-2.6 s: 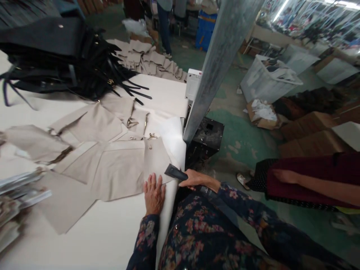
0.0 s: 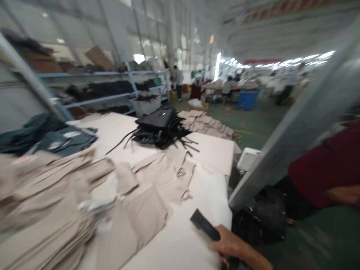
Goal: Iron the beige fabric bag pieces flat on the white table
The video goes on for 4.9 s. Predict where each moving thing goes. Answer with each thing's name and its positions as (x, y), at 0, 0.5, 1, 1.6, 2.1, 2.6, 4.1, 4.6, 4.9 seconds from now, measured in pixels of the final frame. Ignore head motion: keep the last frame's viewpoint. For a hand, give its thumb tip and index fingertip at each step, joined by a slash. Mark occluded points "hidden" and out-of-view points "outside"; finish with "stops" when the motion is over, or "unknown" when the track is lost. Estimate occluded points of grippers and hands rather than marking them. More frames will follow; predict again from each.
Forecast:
black handheld nozzle tool: (207, 227) (226, 224) (248, 220) (198, 234) (244, 215) (205, 259) (175, 233) (171, 211) (171, 207)
beige bag piece with flap: (129, 225) (154, 227) (177, 230) (173, 249) (165, 211) (179, 247) (182, 259) stops

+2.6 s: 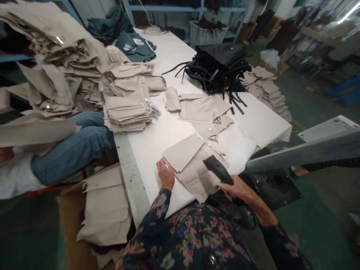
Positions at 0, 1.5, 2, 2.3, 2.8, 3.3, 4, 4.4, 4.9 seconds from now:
black handheld nozzle tool: (219, 171) (203, 149) (203, 138) (203, 136) (222, 137) (236, 179) (232, 176) (230, 181) (229, 181)
left hand: (170, 166)/(170, 160) (176, 174)/(181, 172) (189, 159)/(190, 150) (189, 159)/(190, 149) (192, 160)/(189, 149) (190, 161)/(189, 150) (211, 169)/(212, 158) stops
right hand: (218, 184)/(227, 192) (199, 154)/(205, 160) (198, 138)/(202, 143) (198, 139)/(204, 145) (217, 141)/(222, 148) (231, 185)/(236, 194) (225, 181)/(230, 188) (224, 184)/(229, 192) unknown

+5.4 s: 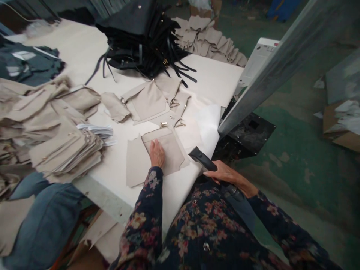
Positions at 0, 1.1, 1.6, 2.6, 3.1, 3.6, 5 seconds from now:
black handheld nozzle tool: (204, 160) (178, 134) (190, 145) (157, 148) (150, 144) (153, 150) (173, 154)
beige bag piece with flap: hidden (154, 158) (145, 159) (161, 159) (164, 164) (167, 166) hidden
right hand: (205, 174)/(213, 177) (175, 140)/(184, 143) (189, 154)/(199, 158) (159, 159)/(169, 160) (151, 154)/(162, 156) (152, 156)/(163, 157) (177, 169)/(186, 170)

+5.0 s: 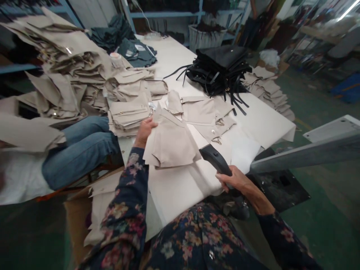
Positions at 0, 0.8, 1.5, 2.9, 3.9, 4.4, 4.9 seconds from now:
black handheld nozzle tool: (217, 161) (226, 176) (214, 183) (221, 164) (211, 155) (200, 149) (205, 155)
beige bag piece with flap: hidden (177, 153) (177, 163) (182, 164) (184, 166) (198, 176) (200, 175)
right hand: (216, 175)/(221, 181) (223, 188)/(232, 199) (213, 196)/(219, 200) (219, 177)/(225, 182) (214, 165)/(219, 168) (202, 162)/(209, 167) (207, 166)/(213, 171)

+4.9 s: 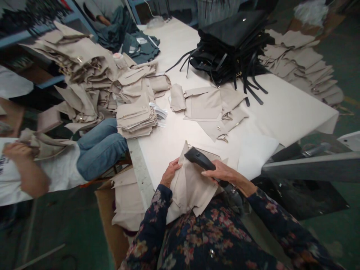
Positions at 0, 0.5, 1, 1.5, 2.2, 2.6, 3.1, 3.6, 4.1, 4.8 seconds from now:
black handheld nozzle tool: (201, 160) (206, 157) (226, 144) (233, 169) (202, 156) (205, 164) (200, 161) (190, 174) (173, 172) (189, 184)
beige bag piece with flap: (192, 184) (192, 187) (155, 146) (176, 156) (171, 153) (171, 154) (171, 156) (171, 159) (169, 155) (170, 160)
left hand: (184, 165)/(188, 158) (184, 169)/(188, 160) (150, 133)/(158, 125) (194, 178)/(199, 171) (188, 173)/(186, 162) unknown
right hand: (202, 173)/(209, 178) (205, 170)/(214, 176) (219, 155)/(227, 162) (230, 181)/(238, 188) (201, 164)/(206, 166) (204, 173)/(210, 175) (199, 168)/(205, 170) (192, 185)/(201, 184) (174, 181)/(182, 182) (189, 197)/(199, 201)

